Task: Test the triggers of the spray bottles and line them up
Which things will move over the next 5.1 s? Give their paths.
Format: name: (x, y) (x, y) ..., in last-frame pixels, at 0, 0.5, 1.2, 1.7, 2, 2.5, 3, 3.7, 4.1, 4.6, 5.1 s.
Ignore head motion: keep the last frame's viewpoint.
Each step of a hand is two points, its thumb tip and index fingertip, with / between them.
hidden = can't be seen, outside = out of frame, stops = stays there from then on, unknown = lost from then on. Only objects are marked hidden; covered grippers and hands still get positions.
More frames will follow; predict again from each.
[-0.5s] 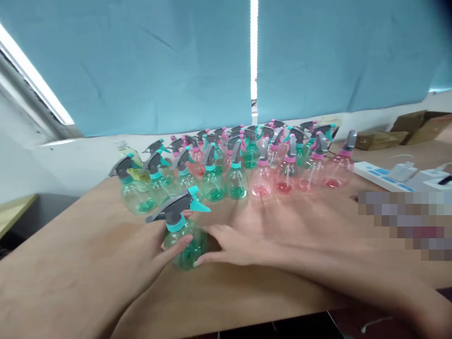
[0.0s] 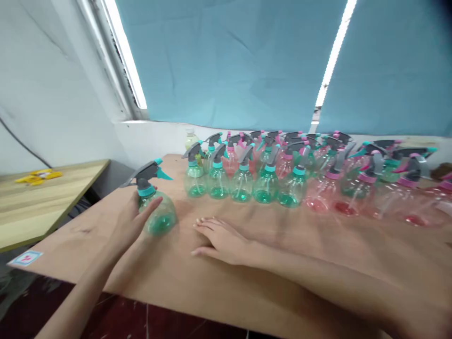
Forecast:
green spray bottle: (156, 207) (161, 184) (173, 177) (169, 170) stops
green spray bottle: (195, 177) (195, 177) (193, 178) (180, 201) (198, 231) (278, 243) (345, 238) (315, 220) stops
left hand: (160, 196)/(157, 189) (163, 174)/(160, 173) (174, 168)/(170, 164) (170, 166)/(165, 161) unknown
right hand: (192, 256)/(191, 229) (191, 189)/(196, 176) (182, 175)/(192, 173) (169, 199)/(183, 183) (184, 237)/(198, 213) (272, 250)/(279, 235) unknown

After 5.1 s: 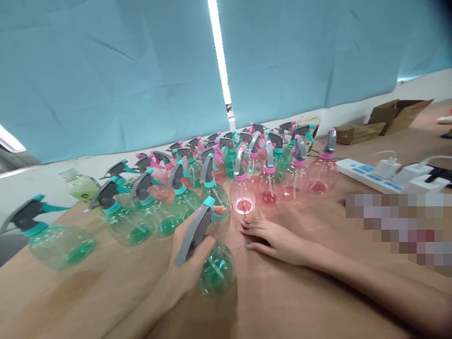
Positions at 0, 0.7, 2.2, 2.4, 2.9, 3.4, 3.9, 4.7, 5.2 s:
left hand: (214, 235)/(223, 214) (217, 234)/(222, 210) (213, 234)/(219, 229) (215, 233)/(223, 215) (217, 229)/(222, 211) (219, 227)/(223, 210) (213, 238)/(223, 226) (216, 236)/(225, 219) (219, 231)/(225, 213)

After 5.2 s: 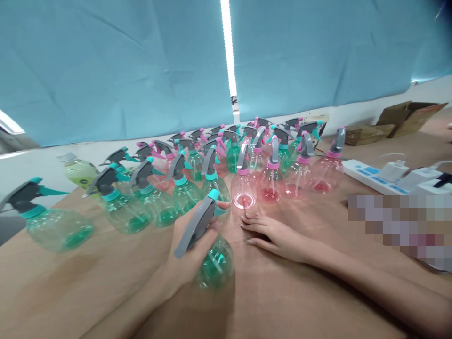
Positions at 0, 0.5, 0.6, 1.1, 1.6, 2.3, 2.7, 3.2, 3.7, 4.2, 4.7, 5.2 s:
green spray bottle: (213, 252) (212, 254) (211, 254) (211, 253) (210, 254) (211, 254) (212, 249) (212, 249) (212, 250) (212, 251) (212, 252) (202, 265)
left hand: (219, 223)/(225, 206) (218, 224)/(225, 205) (218, 224)/(226, 205) (218, 223)/(227, 206) (215, 228)/(225, 210) (214, 228)/(222, 220) (219, 218)/(223, 203) (219, 219)/(224, 207) unknown
right hand: (249, 243)/(238, 228) (248, 243)/(238, 228) (248, 243)/(238, 228) (249, 243)/(238, 229) (249, 244)/(238, 230) (249, 244)/(239, 230) (249, 243)/(238, 230) (249, 243)/(238, 230) (249, 244)/(239, 230) (250, 244)/(239, 229) (250, 244)/(239, 230) (228, 283)/(221, 232)

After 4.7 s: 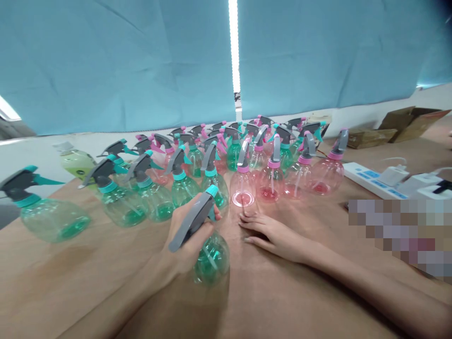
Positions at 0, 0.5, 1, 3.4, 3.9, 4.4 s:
green spray bottle: (208, 249) (209, 253) (125, 282) hidden hidden (107, 167)
green spray bottle: (123, 166) (123, 166) (123, 166) (120, 183) (116, 185) (110, 178)
left hand: (210, 224)/(216, 219) (212, 227)/(221, 212) (113, 253)/(120, 221) unknown
right hand: (246, 242)/(236, 228) (223, 280)/(218, 228) outside/(115, 261) (107, 167)/(106, 163) (98, 169)/(100, 164) (92, 159)/(93, 154)

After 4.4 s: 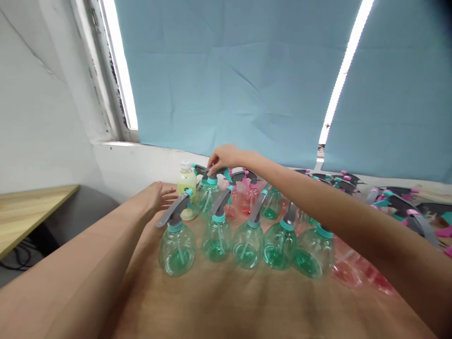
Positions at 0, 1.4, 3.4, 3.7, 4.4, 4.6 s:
green spray bottle: (210, 194) outside outside outside outside outside
left hand: (176, 185)/(178, 189) outside/(337, 304) outside outside outside outside
right hand: (210, 175)/(208, 171) outside/(374, 307) outside outside outside/(355, 315) outside/(355, 316)

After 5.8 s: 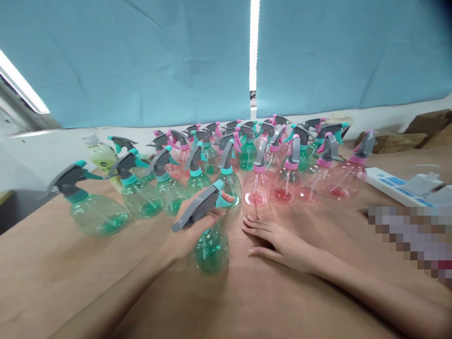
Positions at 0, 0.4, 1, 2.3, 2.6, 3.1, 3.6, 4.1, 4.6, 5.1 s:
left hand: (220, 216)/(228, 198) (217, 216)/(228, 201) (213, 214)/(218, 212) (218, 207)/(223, 188) (218, 207)/(225, 189) (218, 210)/(226, 192) (217, 212)/(226, 198) (212, 214)/(220, 209) (214, 212)/(225, 197) (215, 210)/(224, 192)

